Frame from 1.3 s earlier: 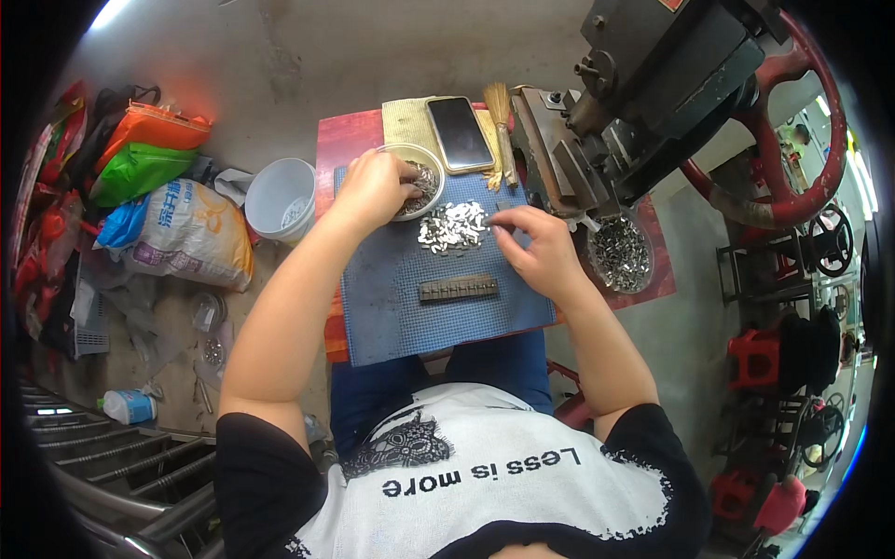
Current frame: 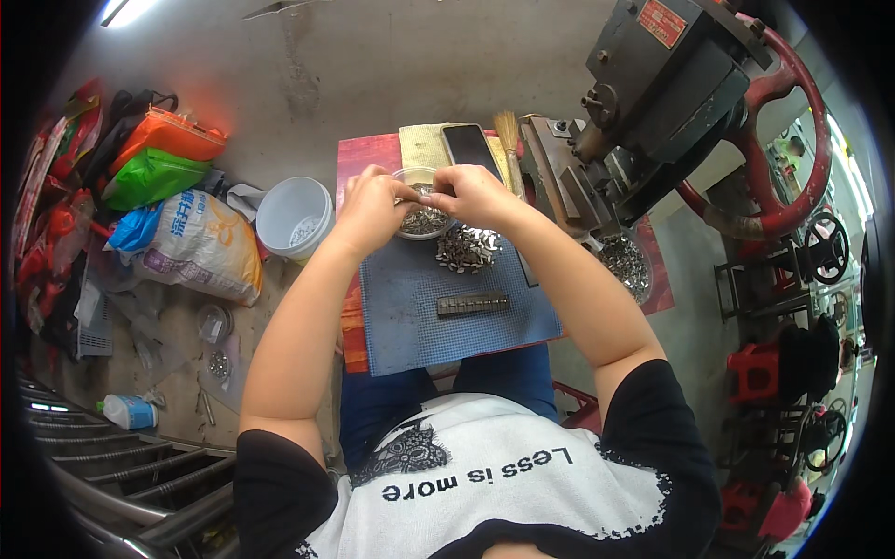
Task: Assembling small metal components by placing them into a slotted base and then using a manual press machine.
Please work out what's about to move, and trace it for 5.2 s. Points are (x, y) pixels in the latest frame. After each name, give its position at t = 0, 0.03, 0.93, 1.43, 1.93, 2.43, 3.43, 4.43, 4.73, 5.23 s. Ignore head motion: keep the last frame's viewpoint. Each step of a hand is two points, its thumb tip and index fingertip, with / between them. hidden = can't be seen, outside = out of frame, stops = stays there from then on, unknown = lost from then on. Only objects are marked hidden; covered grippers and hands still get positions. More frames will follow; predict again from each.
slotted metal base bar: (473, 303) (473, 303) (473, 303) (473, 303) (473, 303) (473, 303) (453, 303) (457, 303) (458, 302) (469, 301)
bunch of small metal pins: (421, 196) (421, 196) (429, 190) (419, 180) (424, 185) (414, 189) (439, 294) (463, 296) (456, 296) hidden
left hand: (423, 213)/(423, 200) (418, 214)/(415, 200) (431, 209)/(432, 199) (423, 198)/(426, 183) (424, 200)/(414, 191) (422, 198)/(412, 191) (444, 311)/(430, 298) unknown
right hand: (421, 199)/(437, 200) (422, 198)/(439, 198) (427, 200)/(433, 197) (417, 184)/(433, 192) (419, 181)/(426, 184) (417, 188)/(423, 192) (443, 296)/(447, 284) (464, 295)/(469, 283) (464, 298)/(470, 286) (494, 294)/(496, 282)

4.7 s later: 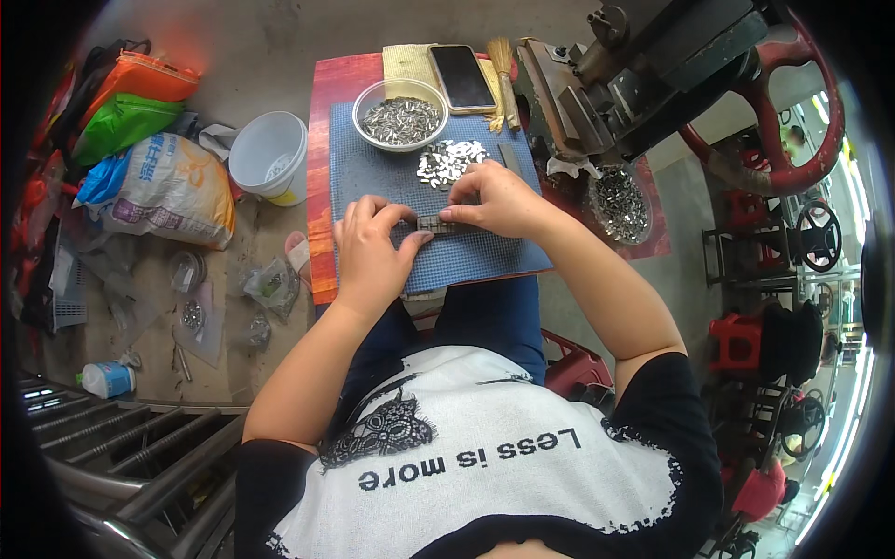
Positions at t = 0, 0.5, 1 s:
right hand: (448, 222)/(455, 210) (482, 218)/(484, 207) (508, 190)/(526, 181)

